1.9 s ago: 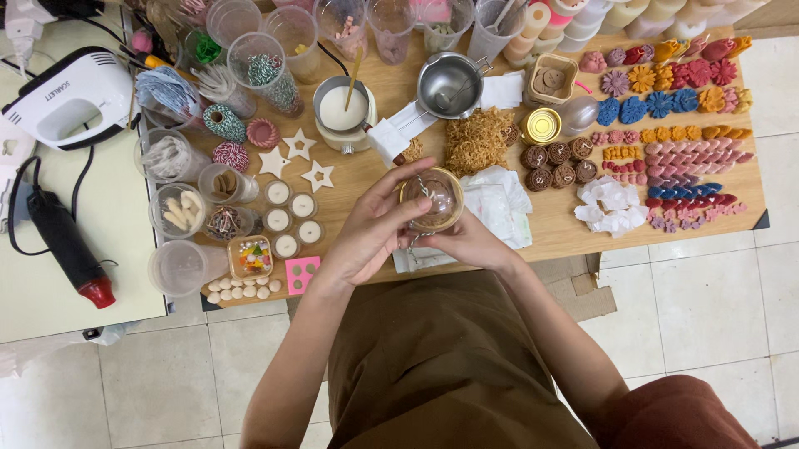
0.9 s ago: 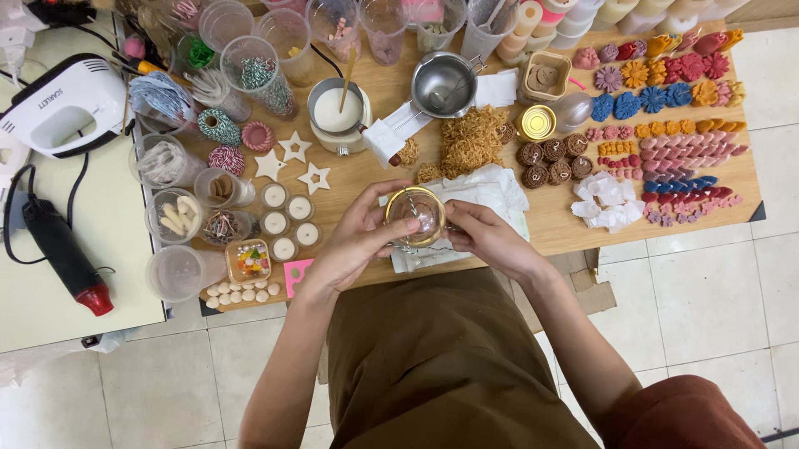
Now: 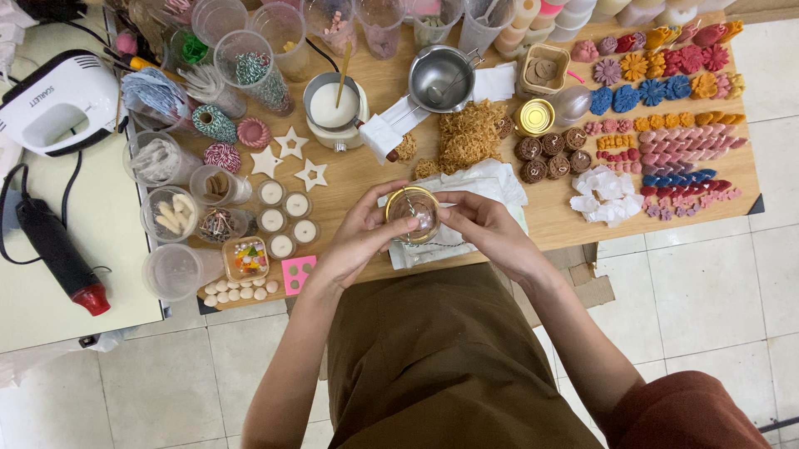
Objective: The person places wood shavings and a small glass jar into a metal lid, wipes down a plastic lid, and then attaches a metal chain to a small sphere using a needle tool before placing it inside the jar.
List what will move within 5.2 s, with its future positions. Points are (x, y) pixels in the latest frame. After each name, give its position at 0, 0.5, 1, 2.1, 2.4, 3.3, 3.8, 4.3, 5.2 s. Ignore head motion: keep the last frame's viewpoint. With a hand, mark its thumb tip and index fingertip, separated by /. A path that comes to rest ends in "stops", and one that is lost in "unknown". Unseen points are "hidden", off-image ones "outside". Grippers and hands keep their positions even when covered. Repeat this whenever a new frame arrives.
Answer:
clear domed jar with gold metal base: (411, 213) (426, 229) (431, 228) (432, 215) (429, 215) (430, 213) stops
left hand: (414, 223)/(407, 185) (426, 228)/(422, 203) (429, 227)/(424, 207) (433, 225)/(421, 195) (427, 226)/(416, 196) (426, 224)/(418, 195) (423, 240)/(418, 190) (426, 239)/(418, 190) (432, 227)/(415, 187)
right hand: (447, 212)/(435, 202) (449, 224)/(442, 218) (454, 222)/(446, 218) (432, 245)/(423, 193) (435, 240)/(428, 194) (440, 239)/(435, 193) (443, 235)/(440, 190) stops

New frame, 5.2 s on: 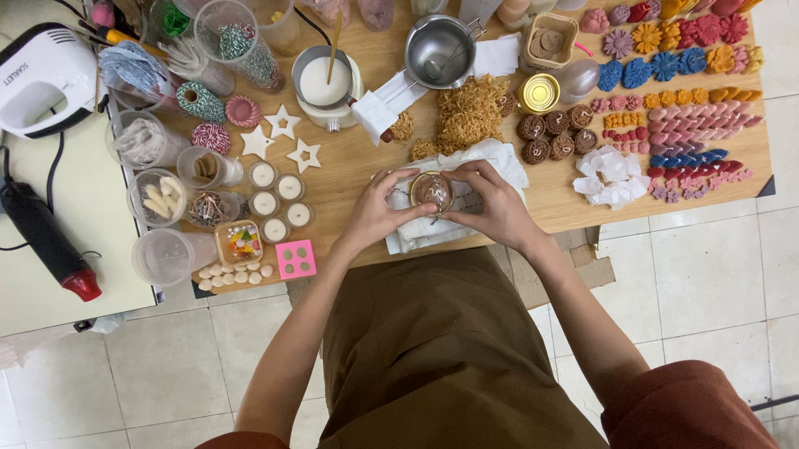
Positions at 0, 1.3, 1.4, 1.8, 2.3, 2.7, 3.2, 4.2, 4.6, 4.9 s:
green and white twine piece: (436, 220) (460, 196) (461, 196) (427, 167) (431, 166) (434, 165) (438, 164) (466, 179) (450, 176) (438, 174)
left hand: (433, 213)/(416, 170) (433, 210)/(423, 172) (433, 210)/(423, 172) (438, 211)/(415, 175) (440, 221)/(419, 176) (442, 222)/(421, 177) (440, 213)/(429, 166) (444, 213)/(431, 173) (443, 212)/(427, 171) (421, 185)/(402, 171)
right hand: (447, 219)/(447, 172) (462, 211)/(453, 174) (470, 205)/(457, 175) (447, 226)/(437, 162) (447, 223)/(431, 164) (446, 223)/(439, 169) (465, 212)/(454, 164) (475, 181)/(480, 176) (450, 223)/(440, 170) (448, 217)/(441, 174)

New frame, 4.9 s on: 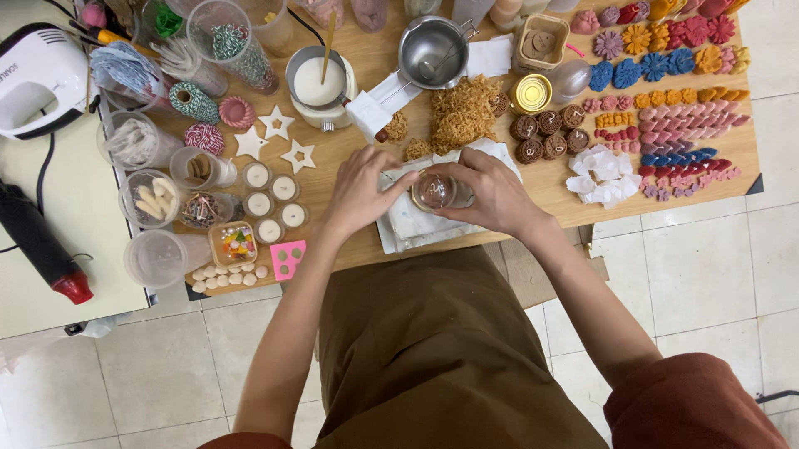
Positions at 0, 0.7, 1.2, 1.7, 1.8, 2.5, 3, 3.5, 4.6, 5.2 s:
green and white twine piece: (432, 172) (404, 167) (405, 166) (437, 163) (439, 171) (447, 165) (451, 162) (447, 163) stops
left hand: (415, 183)/(396, 169) (404, 169)/(399, 171) (396, 161)/(398, 168) (431, 177)/(439, 169) (439, 186)/(444, 170) (450, 178)/(451, 160) (446, 174)/(448, 166) (439, 174)/(432, 171) (432, 172)/(446, 151) (420, 182)/(425, 158)
right hand: (442, 213)/(435, 171) (441, 213)/(432, 169) (437, 210)/(432, 167) (433, 210)/(441, 164) (433, 211)/(441, 155) (455, 165)/(454, 125) (464, 154)/(448, 127) (464, 162)/(461, 151) (454, 169)/(450, 157) (468, 153)/(469, 151)

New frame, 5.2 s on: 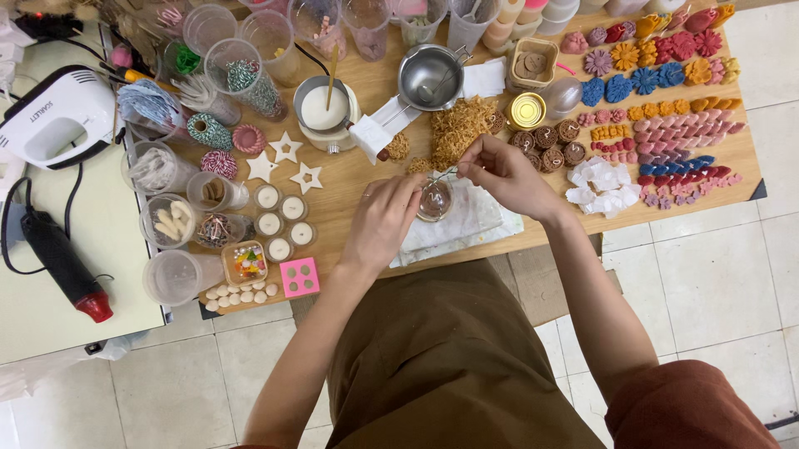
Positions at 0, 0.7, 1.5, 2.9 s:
green and white twine piece: (439, 176) (432, 193) (429, 196) (434, 200)
left hand: (417, 197)/(420, 175) (395, 232)/(394, 214) (390, 235)/(387, 203) (440, 233)/(411, 179)
right hand: (461, 169)/(462, 168) (471, 165)/(473, 167) (465, 179)/(466, 172) (469, 215)/(454, 176)

